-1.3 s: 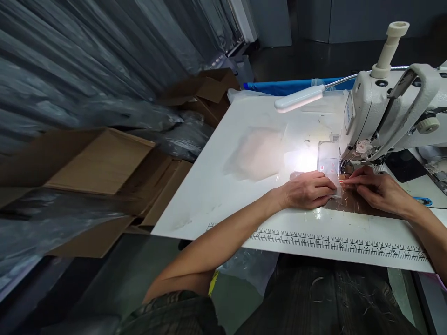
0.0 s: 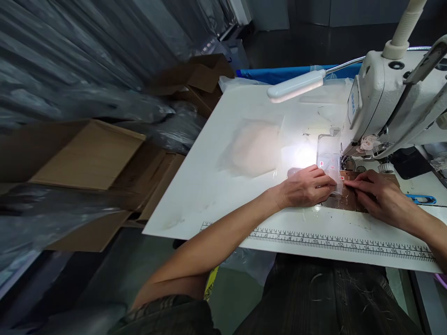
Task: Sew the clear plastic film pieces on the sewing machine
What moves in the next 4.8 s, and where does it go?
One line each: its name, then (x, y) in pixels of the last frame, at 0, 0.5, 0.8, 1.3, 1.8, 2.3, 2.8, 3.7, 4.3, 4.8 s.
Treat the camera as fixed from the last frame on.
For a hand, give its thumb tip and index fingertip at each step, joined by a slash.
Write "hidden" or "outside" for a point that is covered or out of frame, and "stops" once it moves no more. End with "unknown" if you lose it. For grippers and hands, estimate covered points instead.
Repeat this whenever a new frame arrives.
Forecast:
clear plastic film piece: (333, 182) (329, 184) (330, 184) (332, 185) (333, 184) (332, 175) stops
left hand: (330, 189)/(330, 191) (327, 180)/(322, 172) (336, 191)/(331, 178) (331, 188)/(328, 181) (339, 187)/(331, 172) (336, 177)/(338, 162) (334, 178)/(338, 163) (333, 187)/(332, 190) (331, 188)/(330, 191) (330, 186)/(328, 192)
right hand: (357, 190)/(340, 184) (351, 196)/(337, 189) (352, 196)/(338, 189) (351, 196)/(337, 189) (351, 197)/(337, 189) (350, 188)/(339, 179) (351, 188)/(339, 180) (353, 182)/(339, 178) (352, 184)/(339, 180) (351, 185)/(339, 180)

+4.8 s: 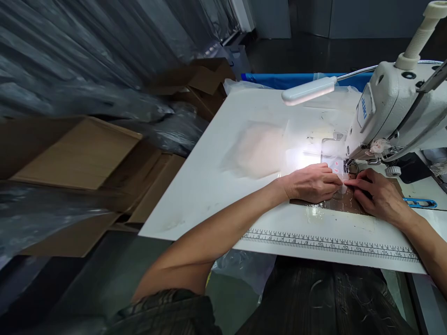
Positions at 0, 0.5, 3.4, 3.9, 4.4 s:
clear plastic film piece: (337, 175) (338, 173) (330, 154) hidden hidden
left hand: (335, 189)/(332, 195) (334, 194)/(337, 193) (333, 162)/(338, 153) unknown
right hand: (355, 188)/(343, 183) (354, 188)/(343, 183) (360, 185)/(354, 173) (358, 189)/(351, 177) (355, 190)/(348, 179)

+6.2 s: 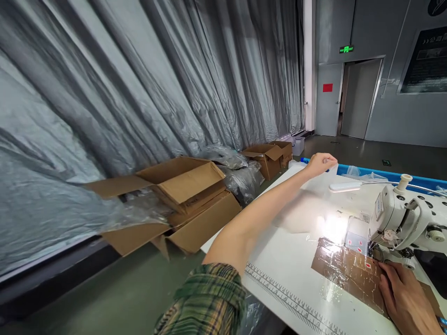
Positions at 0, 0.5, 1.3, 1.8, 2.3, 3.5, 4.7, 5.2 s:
clear plastic film piece: (327, 181) (358, 280) (355, 255) (361, 277) (351, 282) (357, 271) (357, 260) (357, 260)
left hand: (335, 162)/(336, 164) (352, 275)/(376, 267) (341, 238)/(340, 244) (367, 261)/(366, 264) (367, 276)/(358, 273) (377, 299)/(390, 291) (356, 255)/(364, 251) (358, 247)/(355, 243)
right hand: (383, 272)/(377, 265) (384, 273)/(378, 263) (373, 285)/(375, 298) (369, 298)/(372, 312) (369, 293)/(361, 251) (374, 297)/(356, 264) (374, 260)/(376, 270) (369, 263)/(376, 264)

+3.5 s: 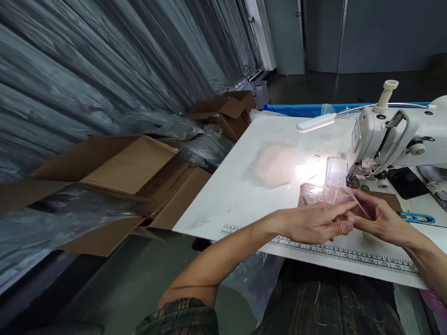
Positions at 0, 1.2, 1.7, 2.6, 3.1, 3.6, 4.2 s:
clear plastic film piece: (335, 205) (336, 194) (335, 195) (338, 199) stops
left hand: (355, 222)/(364, 212) (335, 190)/(341, 186) (336, 184)/(333, 181) (341, 198)/(341, 201) (342, 200)/(338, 203) stops
right hand: (351, 221)/(334, 199) (350, 190)/(351, 197) (346, 194)/(352, 193) (353, 196)/(343, 192) (353, 199)/(340, 191) stops

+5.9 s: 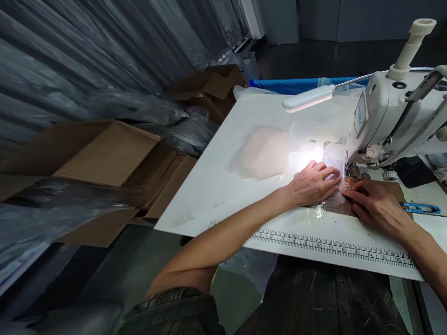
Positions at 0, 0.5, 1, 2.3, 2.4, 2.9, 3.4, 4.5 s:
clear plastic film piece: (335, 188) (337, 184) (337, 183) (339, 181) (339, 180) (340, 176) stops
left hand: (337, 186)/(339, 179) (341, 178)/(337, 174) (340, 183)/(339, 176) (341, 187)/(336, 188) (341, 187)/(336, 187) (342, 181)/(339, 179) (340, 180)/(343, 180) (345, 181)/(340, 183)
right hand: (353, 199)/(341, 193) (354, 195)/(343, 186) (354, 195)/(343, 187) (354, 194)/(344, 185) (354, 194)/(344, 185) (357, 189)/(349, 178) (361, 178)/(361, 184) (363, 179)/(361, 180)

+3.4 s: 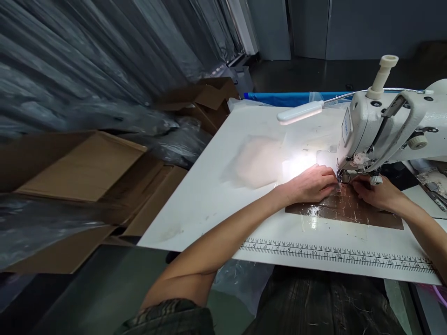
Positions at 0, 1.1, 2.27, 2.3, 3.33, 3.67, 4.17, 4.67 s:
clear plastic film piece: (332, 180) (333, 181) (333, 181) (332, 181) (328, 176) (325, 175) (323, 172) (321, 178)
left hand: (332, 186)/(335, 186) (337, 187)/(333, 190) (333, 193)/(329, 190) (333, 193)/(329, 190) (333, 185)/(335, 174) (328, 181)/(327, 177) (327, 168)/(329, 173) (325, 176)/(332, 170)
right hand: (352, 184)/(353, 190) (354, 185)/(353, 186) (345, 194)/(337, 184) (345, 194)/(337, 184) unknown

